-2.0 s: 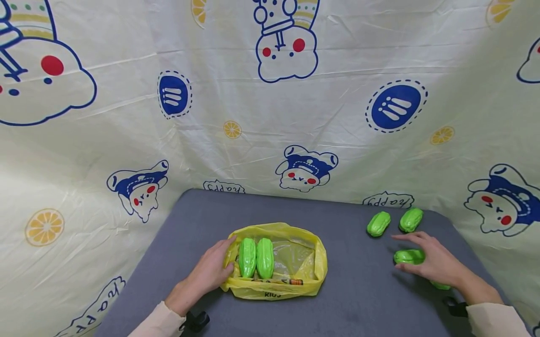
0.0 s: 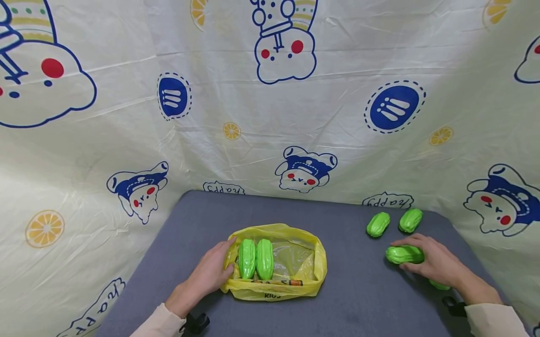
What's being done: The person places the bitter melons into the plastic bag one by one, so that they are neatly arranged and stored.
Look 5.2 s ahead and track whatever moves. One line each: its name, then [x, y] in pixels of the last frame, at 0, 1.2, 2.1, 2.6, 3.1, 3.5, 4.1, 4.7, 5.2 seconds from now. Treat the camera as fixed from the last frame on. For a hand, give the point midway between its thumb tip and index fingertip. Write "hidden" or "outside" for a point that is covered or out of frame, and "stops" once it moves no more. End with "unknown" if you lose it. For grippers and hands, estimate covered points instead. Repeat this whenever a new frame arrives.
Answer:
green bitter melon: [405, 255] [388, 253] [375, 253] [367, 252] [360, 248] [353, 247] [339, 245] [323, 243] [313, 243]
right hand: [402, 255] [386, 254] [371, 254] [363, 251] [355, 245] [350, 242] [337, 240] [321, 239] [311, 234]

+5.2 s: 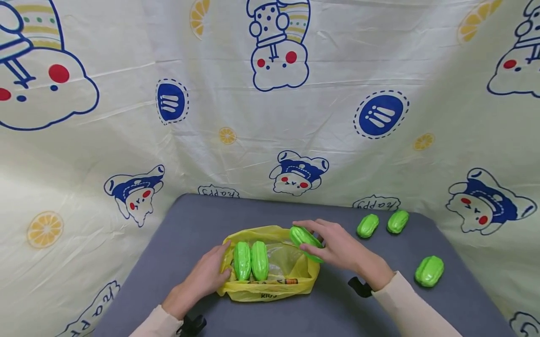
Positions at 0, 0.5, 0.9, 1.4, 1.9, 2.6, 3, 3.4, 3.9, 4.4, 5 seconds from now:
green bitter melon: [306, 242] [302, 241] [298, 239] [291, 241] [286, 250] [277, 260] stops
right hand: [305, 234] [300, 228] [298, 224] [292, 225] [288, 235] [286, 243] [291, 242] [301, 236] [327, 227] [349, 224] [357, 222]

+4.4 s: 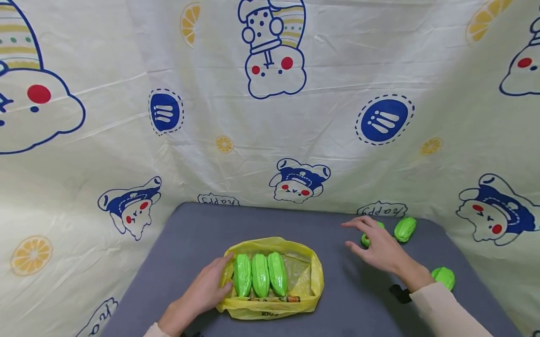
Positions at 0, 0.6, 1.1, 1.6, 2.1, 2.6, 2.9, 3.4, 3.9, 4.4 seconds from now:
green bitter melon: [372, 234] [372, 234] [372, 234] [372, 234] [372, 236] [371, 238] [370, 239] [368, 239] [363, 238] [361, 238]
right hand: [352, 233] [361, 231] [368, 234] [373, 236] [375, 238] [374, 238] [374, 239] [372, 239] [366, 238] [362, 238]

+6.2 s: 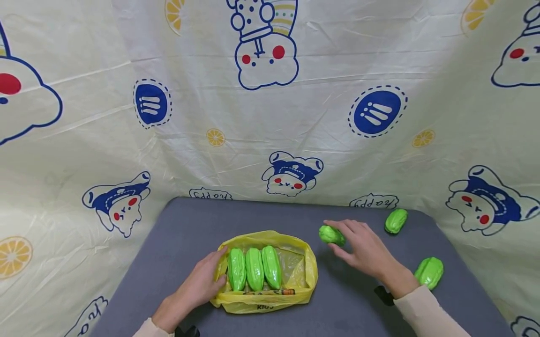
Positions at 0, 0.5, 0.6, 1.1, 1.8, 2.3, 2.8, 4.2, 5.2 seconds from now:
green bitter melon: [333, 236] [325, 238] [323, 237] [314, 236] [311, 231] [306, 229] [299, 234] [292, 261] [290, 268]
right hand: [336, 233] [329, 235] [327, 234] [318, 233] [314, 229] [312, 226] [304, 227] [296, 244] [302, 244]

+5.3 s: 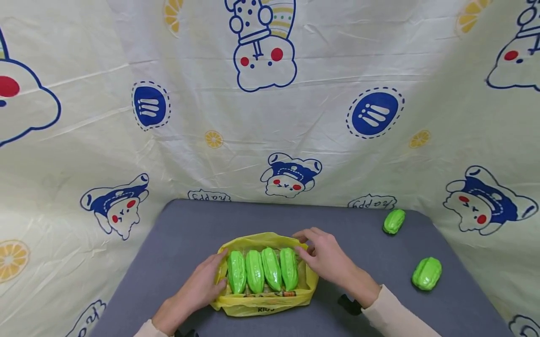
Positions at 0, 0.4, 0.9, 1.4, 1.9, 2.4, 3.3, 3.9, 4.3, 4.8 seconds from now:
green bitter melon: [427, 273] [427, 273] [427, 273] [427, 273] [427, 273] [427, 273] [425, 274] [419, 272] [411, 268] [396, 265]
right hand: [304, 242] [319, 239] [344, 240] [370, 250] [402, 260] [418, 273] [422, 278] [420, 275] [413, 271] [399, 265]

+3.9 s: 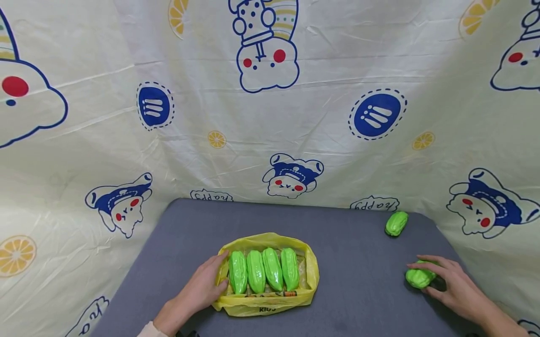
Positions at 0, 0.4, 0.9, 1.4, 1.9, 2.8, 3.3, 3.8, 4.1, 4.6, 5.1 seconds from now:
green bitter melon: [421, 274] [412, 270] [397, 266] [380, 262] [365, 257] [339, 250] [328, 250] [316, 251] [310, 250] [301, 251] [294, 251]
right hand: [422, 278] [415, 273] [401, 267] [383, 262] [368, 256] [343, 248] [332, 246] [320, 242] [313, 240] [304, 238] [296, 236]

